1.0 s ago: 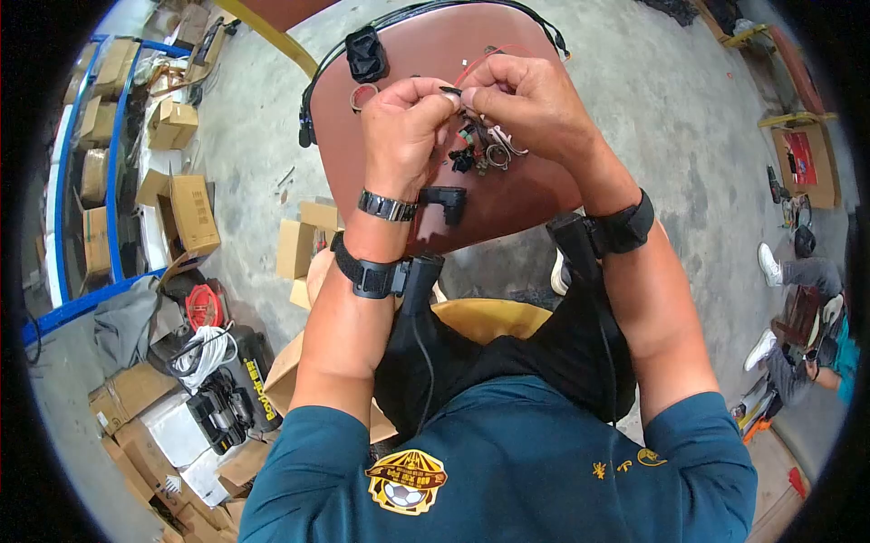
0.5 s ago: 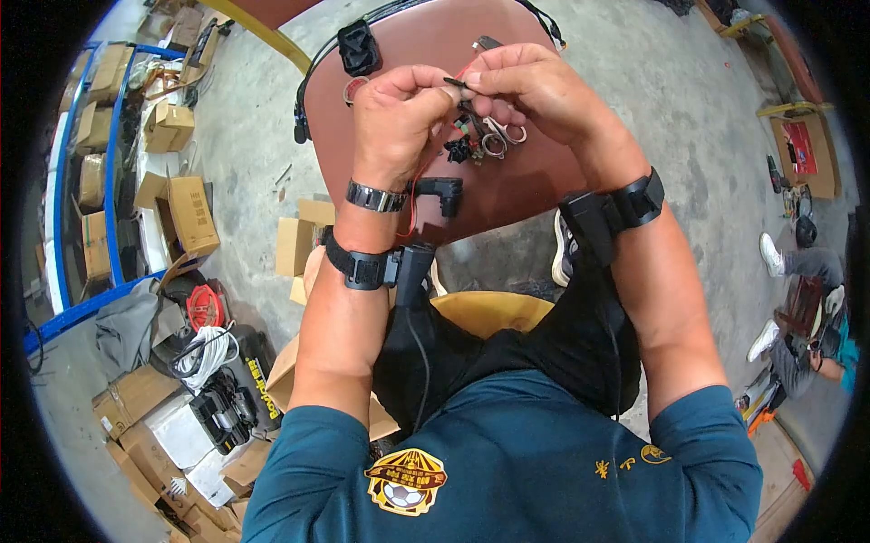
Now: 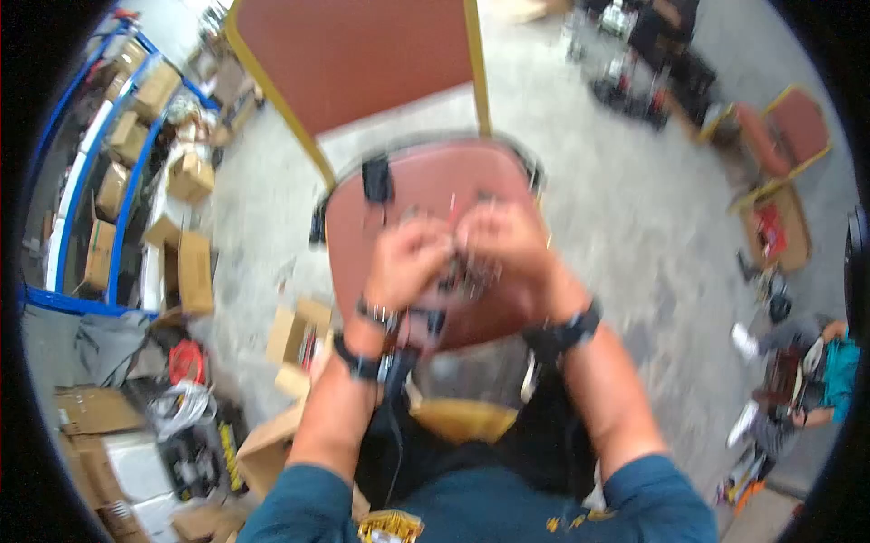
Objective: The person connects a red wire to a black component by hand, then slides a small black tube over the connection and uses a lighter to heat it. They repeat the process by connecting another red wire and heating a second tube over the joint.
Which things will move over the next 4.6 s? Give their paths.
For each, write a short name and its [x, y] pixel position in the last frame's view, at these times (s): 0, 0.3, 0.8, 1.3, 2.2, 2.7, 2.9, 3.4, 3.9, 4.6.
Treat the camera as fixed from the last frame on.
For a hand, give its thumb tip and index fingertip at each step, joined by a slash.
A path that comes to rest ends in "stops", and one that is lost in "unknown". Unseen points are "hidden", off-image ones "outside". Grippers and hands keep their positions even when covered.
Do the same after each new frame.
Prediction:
small black heat-shrink tube: [455, 244] [452, 238] [436, 234] [443, 230] [443, 235] [451, 244] stops
thin red wire: [453, 210] [458, 199] [435, 211] [451, 183] [449, 191] [455, 199] stops
left hand: [448, 245]/[450, 241] [445, 249]/[446, 239] [428, 239]/[426, 230] [441, 237]/[439, 228] [439, 241]/[439, 238] [447, 251]/[448, 248] [446, 250]/[449, 249] [437, 244]/[442, 248] [433, 240]/[440, 247] [438, 248]/[448, 253]
right hand: [461, 243]/[461, 240] [462, 240]/[459, 239] [445, 239]/[443, 233] [450, 228]/[445, 226] [452, 233]/[445, 233] [458, 242]/[452, 242] [455, 243]/[451, 243] [452, 243]/[445, 244] [452, 240]/[444, 238] [458, 238]/[453, 245]

